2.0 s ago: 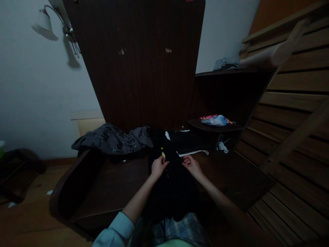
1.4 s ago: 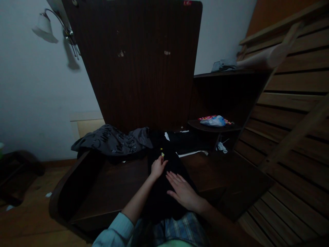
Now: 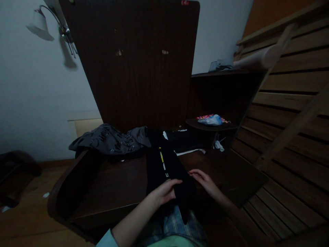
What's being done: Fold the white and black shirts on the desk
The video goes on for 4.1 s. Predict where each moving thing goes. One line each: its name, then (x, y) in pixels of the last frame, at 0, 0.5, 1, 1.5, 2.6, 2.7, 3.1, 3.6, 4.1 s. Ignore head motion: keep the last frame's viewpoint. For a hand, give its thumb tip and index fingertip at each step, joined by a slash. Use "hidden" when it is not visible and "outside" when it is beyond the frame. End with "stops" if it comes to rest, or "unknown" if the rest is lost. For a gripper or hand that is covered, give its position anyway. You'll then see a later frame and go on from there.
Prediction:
left hand: (182, 182)/(184, 182) (180, 178)/(188, 185) (193, 172)/(194, 179) (194, 178)/(190, 181) (172, 201)/(172, 216) (159, 205)/(159, 217) (145, 211)/(146, 209) (148, 204)/(151, 203) (149, 201)/(146, 209)
right hand: (193, 173)/(189, 173) (196, 176)/(193, 176) (192, 215)/(202, 186) (202, 200)/(202, 194) (186, 207)/(181, 208) (173, 192)/(169, 192) (171, 186)/(169, 187) (169, 189)/(170, 191) (172, 194)/(171, 190)

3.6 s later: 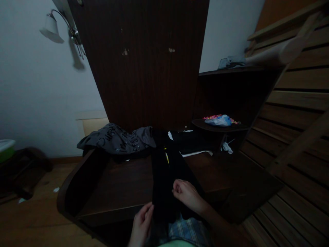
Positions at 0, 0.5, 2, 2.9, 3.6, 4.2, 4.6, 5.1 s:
left hand: (154, 206)/(156, 204) (154, 202)/(151, 210) (165, 218)/(166, 216) (173, 190)/(173, 186) (171, 180)/(170, 171) (167, 163)/(165, 162) (164, 159)/(163, 161) (165, 159)/(164, 159)
right hand: (175, 191)/(175, 193) (177, 196)/(176, 193) (193, 197)/(187, 185) (172, 174)/(171, 178) (162, 149)/(161, 149) (164, 146)/(165, 146) (164, 150)/(166, 152) (162, 153)/(162, 150)

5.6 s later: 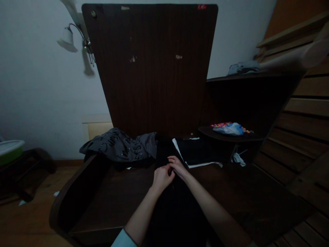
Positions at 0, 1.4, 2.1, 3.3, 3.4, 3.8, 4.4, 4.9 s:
black T-shirt with white and yellow print: (176, 193) (177, 192) (177, 193) (174, 188) stops
left hand: (172, 172)/(171, 172) (174, 173)/(172, 166) (175, 184)/(172, 171) (167, 159)/(165, 154) (167, 158)/(165, 154) (159, 160)/(161, 162) (161, 246)/(164, 204) (146, 230)/(165, 212)
right hand: (169, 165)/(168, 159) (167, 151)/(165, 151) (173, 176)/(171, 166) (169, 160)/(169, 155) (172, 162)/(171, 157) (181, 219)/(174, 203) (181, 246)/(170, 198) (205, 227)/(192, 210)

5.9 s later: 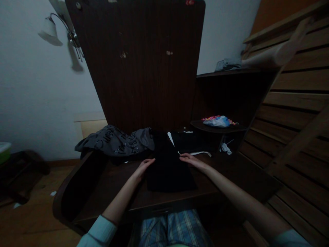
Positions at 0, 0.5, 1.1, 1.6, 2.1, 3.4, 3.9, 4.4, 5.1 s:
black T-shirt with white and yellow print: (168, 167) (168, 164) (166, 165) (168, 173) (168, 174) (167, 173) (169, 180) (170, 178) (155, 180)
left hand: (155, 157)/(154, 160) (152, 157)/(150, 152) (153, 176)/(153, 181) (152, 190)/(153, 185) (155, 173)/(154, 167) (155, 208)/(159, 187) (156, 215)/(159, 215) (159, 208)/(160, 211) (128, 198)/(136, 199)
right hand: (179, 158)/(179, 157) (183, 157)/(183, 152) (188, 180)/(187, 180) (192, 198)/(196, 200) (180, 172)/(178, 166) (191, 203)/(179, 188) (204, 204)/(189, 202) (201, 199)/(191, 199) (175, 204)/(170, 201)

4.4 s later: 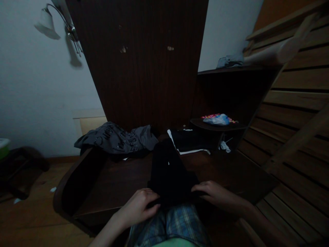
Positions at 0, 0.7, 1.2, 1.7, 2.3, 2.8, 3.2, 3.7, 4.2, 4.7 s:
black T-shirt with white and yellow print: (170, 176) (155, 177) (139, 175) (153, 182) (154, 183) (153, 183) (153, 182) (155, 181) stops
left hand: (159, 205)/(160, 208) (128, 195)/(135, 196) (125, 189)/(125, 179) (128, 187)/(137, 178) (130, 184)/(136, 174) (132, 182)/(135, 174) (143, 176)/(144, 167) (153, 173)/(152, 165) (152, 172)/(152, 165) (150, 172)/(151, 165)
right hand: (200, 196)/(190, 196) (174, 201)/(170, 198) (167, 169)/(164, 167) (186, 175)/(183, 162) (196, 164)/(192, 164) (195, 168)/(192, 168) (183, 165)/(177, 164) (167, 174)/(167, 164) (164, 167)/(168, 158) (174, 167)/(177, 158)

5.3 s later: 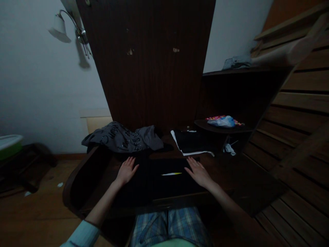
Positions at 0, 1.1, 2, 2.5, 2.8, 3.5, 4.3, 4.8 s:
black T-shirt with white and yellow print: (158, 180) (160, 181) (179, 178) (163, 183) (164, 183) (166, 180) (157, 179) (158, 179)
left hand: (138, 165)/(136, 159) (124, 179)/(123, 168) (147, 182)/(147, 170) (143, 172)/(144, 166) (147, 174)/(148, 166) (160, 164)/(160, 158) (144, 160)/(145, 155) (146, 168)/(149, 163)
right hand: (185, 168)/(186, 160) (201, 164)/(205, 170) (210, 156)/(213, 157) (156, 166)/(154, 163) (160, 171)/(158, 167) (165, 186)/(159, 186) (147, 182)/(142, 181) (164, 168)/(160, 165)

